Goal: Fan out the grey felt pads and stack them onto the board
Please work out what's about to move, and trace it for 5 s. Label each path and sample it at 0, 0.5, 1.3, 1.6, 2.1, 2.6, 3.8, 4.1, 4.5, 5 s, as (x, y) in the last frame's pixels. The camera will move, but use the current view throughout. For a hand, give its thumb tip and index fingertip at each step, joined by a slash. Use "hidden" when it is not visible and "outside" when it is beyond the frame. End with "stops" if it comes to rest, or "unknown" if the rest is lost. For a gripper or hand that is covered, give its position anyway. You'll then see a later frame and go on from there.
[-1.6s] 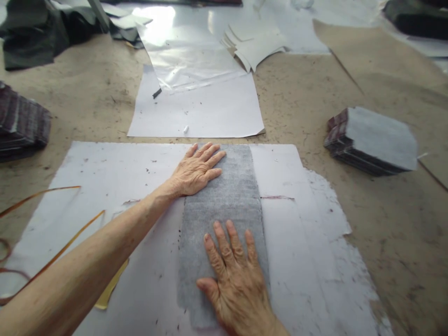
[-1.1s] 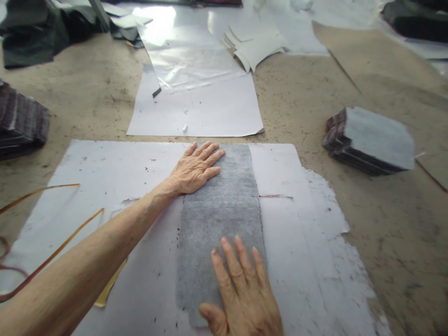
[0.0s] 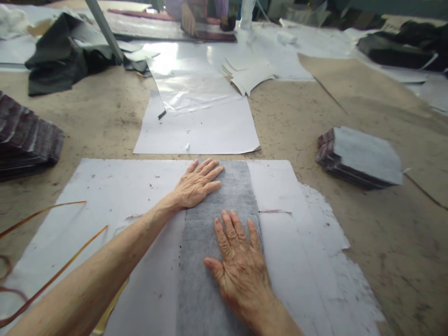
fanned bunch of grey felt pads: (223, 277) (224, 285) (227, 283) (226, 278) (228, 289) (236, 295) (229, 292) (229, 292) (229, 289) (232, 289)
left hand: (217, 180)/(222, 167) (205, 236)/(205, 208) (201, 226)/(194, 219) (196, 233)/(186, 237) (209, 244)/(202, 228) (214, 263)/(211, 235) (199, 262)/(190, 256) (196, 256)/(187, 263) (197, 253)/(189, 261) (194, 252)/(194, 234)
right hand: (210, 256)/(214, 222) (234, 244)/(230, 223) (257, 234)/(250, 240) (249, 226)/(252, 220) (248, 226)/(256, 217) (255, 271)/(250, 260) (254, 269)/(267, 268) (268, 261)/(269, 272) (267, 258)/(271, 273) (264, 254)/(269, 251)

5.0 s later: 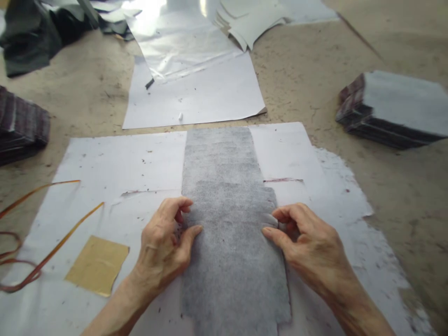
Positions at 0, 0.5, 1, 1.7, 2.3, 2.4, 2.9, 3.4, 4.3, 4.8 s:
fanned bunch of grey felt pads: (234, 257) (234, 255) (231, 255) (231, 256) (232, 256) (232, 257) (228, 263) stops
left hand: (192, 223)/(190, 205) (194, 222)/(184, 229) (194, 217)/(182, 228) (193, 219)/(183, 230) (201, 198)/(195, 177) (203, 198)/(197, 176) (212, 187)/(211, 156) (225, 187)/(223, 157) (226, 193)/(230, 161) (227, 192)/(230, 161)
right hand: (270, 223)/(275, 220) (269, 224)/(278, 233) (276, 226)/(285, 244) (275, 227)/(284, 242) (255, 213)/(269, 188) (251, 211)/(263, 183) (219, 249)/(244, 201) (203, 277)/(218, 225) (205, 247)/(224, 214) (202, 253)/(222, 217)

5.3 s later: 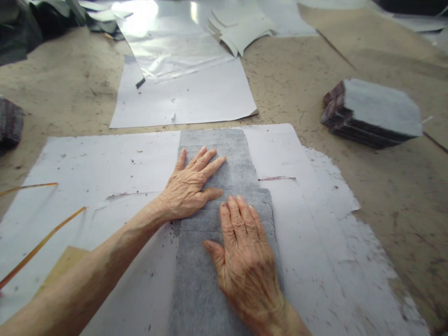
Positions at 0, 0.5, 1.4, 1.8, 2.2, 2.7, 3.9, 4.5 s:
right hand: (207, 239)/(222, 206) (206, 246)/(222, 210) (225, 215)/(232, 199) (237, 217)/(247, 208) (251, 217)/(256, 214) (259, 230)/(259, 237) (270, 240)/(273, 260) (270, 246)/(276, 265)

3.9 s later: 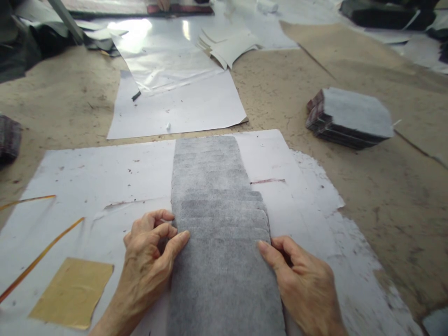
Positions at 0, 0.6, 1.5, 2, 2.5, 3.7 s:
fanned bunch of grey felt pads: (223, 267) (225, 265) (223, 261) (223, 265) (224, 260) (223, 257)
left hand: (184, 231)/(176, 247) (184, 232)/(175, 251) (187, 227)/(191, 198) (191, 229)/(178, 223) (184, 233)/(172, 248) (187, 237)/(175, 250)
right hand: (262, 239)/(267, 258) (263, 245)/(269, 263) (261, 220)/(262, 200) (257, 218)/(264, 221) (264, 233)/(277, 260) (264, 236)/(269, 228)

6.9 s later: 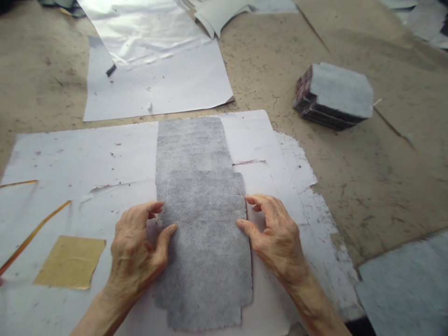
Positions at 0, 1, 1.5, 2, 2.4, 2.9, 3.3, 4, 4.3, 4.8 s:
left hand: (170, 223)/(162, 208) (172, 221)/(164, 208) (172, 221)/(165, 223) (169, 215)/(161, 227) (170, 216)/(162, 227) (170, 211)/(175, 197) (171, 210)/(164, 213) (169, 209)/(163, 224) (168, 211)/(163, 224) (165, 233)/(150, 205)
right hand: (246, 217)/(248, 202) (245, 220)/(246, 218) (246, 218)/(248, 208) (245, 215)/(250, 230) (245, 215)/(250, 230) (245, 214)/(240, 199) (247, 215)/(244, 220) (245, 214)/(246, 228) (244, 214)/(247, 229) (246, 230)/(253, 210)

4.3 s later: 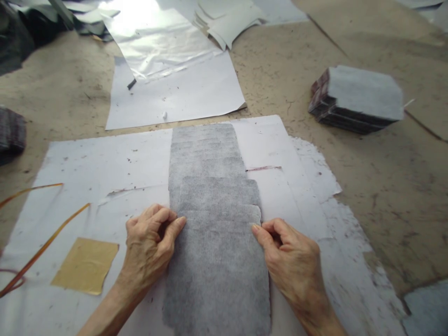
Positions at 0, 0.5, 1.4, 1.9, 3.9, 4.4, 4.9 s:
left hand: (180, 218)/(175, 231) (177, 241)/(163, 211) (193, 214)/(178, 195) (192, 215)/(176, 196) unknown
right hand: (260, 225)/(264, 241) (263, 243)/(270, 221) (248, 198)/(252, 182) (250, 241)/(259, 249) unknown

